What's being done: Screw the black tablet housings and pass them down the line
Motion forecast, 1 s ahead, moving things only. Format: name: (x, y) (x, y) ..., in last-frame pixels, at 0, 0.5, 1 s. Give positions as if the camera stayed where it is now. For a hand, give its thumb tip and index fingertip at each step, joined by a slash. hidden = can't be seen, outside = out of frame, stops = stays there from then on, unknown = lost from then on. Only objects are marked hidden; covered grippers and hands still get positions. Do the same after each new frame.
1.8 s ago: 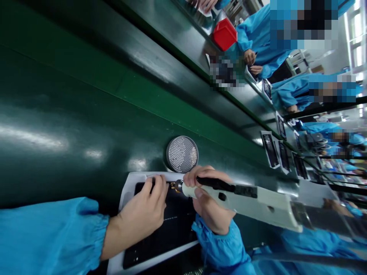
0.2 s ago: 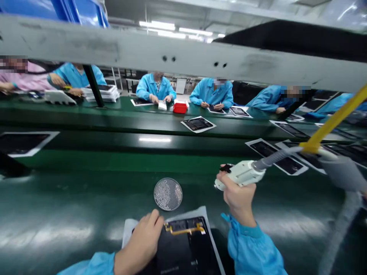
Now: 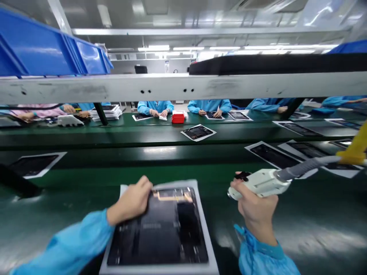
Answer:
white electric screwdriver: (259, 184) (247, 180) (214, 186)
black tablet housing on white sheet: (158, 226) (150, 161) (145, 161)
left hand: (145, 192)/(149, 195) (139, 171)/(140, 164) (134, 201)/(135, 190)
right hand: (231, 180)/(239, 177) (229, 181)/(230, 181) (204, 193)/(204, 189)

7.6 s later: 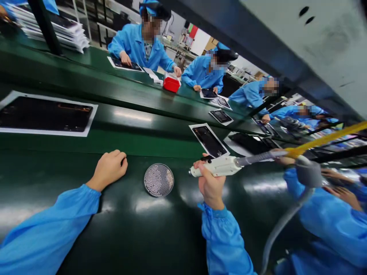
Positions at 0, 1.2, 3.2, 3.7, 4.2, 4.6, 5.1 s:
white electric screwdriver: hidden (186, 167) (220, 165) (221, 170) (222, 175) (223, 181) (214, 190)
black tablet housing on white sheet: (209, 141) (209, 141) hidden (183, 148) (160, 250) (167, 254) (161, 262)

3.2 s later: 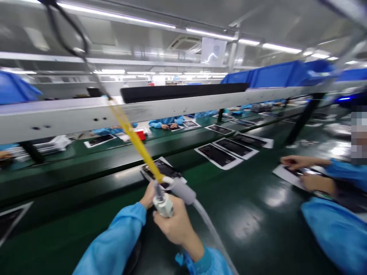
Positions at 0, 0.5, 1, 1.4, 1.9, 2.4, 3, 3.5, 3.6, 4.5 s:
white electric screwdriver: (163, 205) (158, 211) (151, 220) (145, 228) (128, 245) (129, 258) (124, 265) (125, 266) (124, 266) (108, 266)
black tablet housing on white sheet: hidden (170, 189) outside outside outside outside outside outside outside outside

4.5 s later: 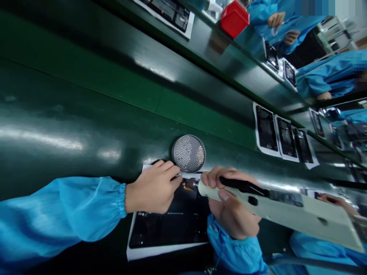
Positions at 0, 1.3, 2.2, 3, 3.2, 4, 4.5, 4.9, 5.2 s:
white electric screwdriver: (275, 210) (273, 213) (274, 214) (269, 212) (269, 211) (269, 212) (269, 213) (271, 214) (287, 214)
left hand: (176, 186)/(180, 180) (179, 184)/(176, 187) (179, 186)/(175, 188) (179, 185)/(175, 188) (178, 186)/(175, 187) (177, 183)/(173, 189) (177, 184)/(173, 188) (176, 184)/(173, 188) (178, 184)/(176, 184)
right hand: (222, 189)/(228, 177) (220, 197)/(230, 184) (221, 198)/(228, 185) (220, 197)/(226, 184) (219, 197)/(226, 184) (219, 199)/(226, 184) (219, 199)/(226, 184) (220, 199)/(226, 184) (229, 196)/(239, 179)

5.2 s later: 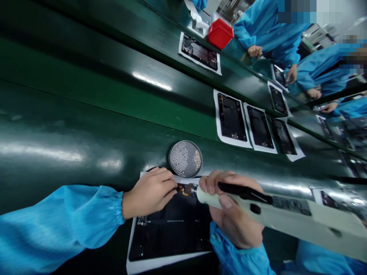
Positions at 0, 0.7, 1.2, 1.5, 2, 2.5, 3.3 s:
white electric screwdriver: (272, 210) (266, 199) (249, 200) (248, 200) (245, 201) (256, 181) (243, 180)
left hand: (177, 189)/(175, 190) (174, 189)/(176, 185) (176, 193)/(171, 193) (176, 194)/(171, 194) (177, 195)/(171, 194) (176, 194)/(180, 187) (178, 198)/(179, 191)
right hand: (222, 197)/(229, 180) (214, 183)/(222, 171) (203, 185)/(210, 176) (202, 185)/(208, 176) (200, 186)/(205, 180) (213, 170)/(222, 162) (206, 168)/(213, 163)

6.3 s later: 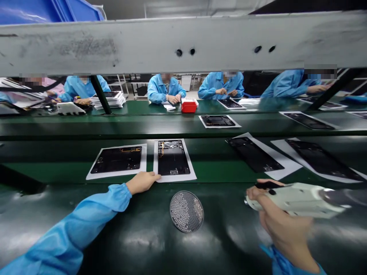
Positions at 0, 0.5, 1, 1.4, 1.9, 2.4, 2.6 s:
white electric screwdriver: (292, 200) (339, 210) outside (230, 211) (214, 204) (215, 204) (216, 207)
black tablet housing on white sheet: (173, 157) (176, 153) outside outside outside outside outside
left hand: (154, 180)/(156, 178) (169, 156)/(168, 156) (195, 249)/(203, 221) (168, 259)/(178, 258) (177, 259)/(182, 265) stops
right hand: (250, 189)/(261, 182) (283, 196)/(297, 187) outside (204, 210)/(205, 199) (195, 205)/(197, 198) stops

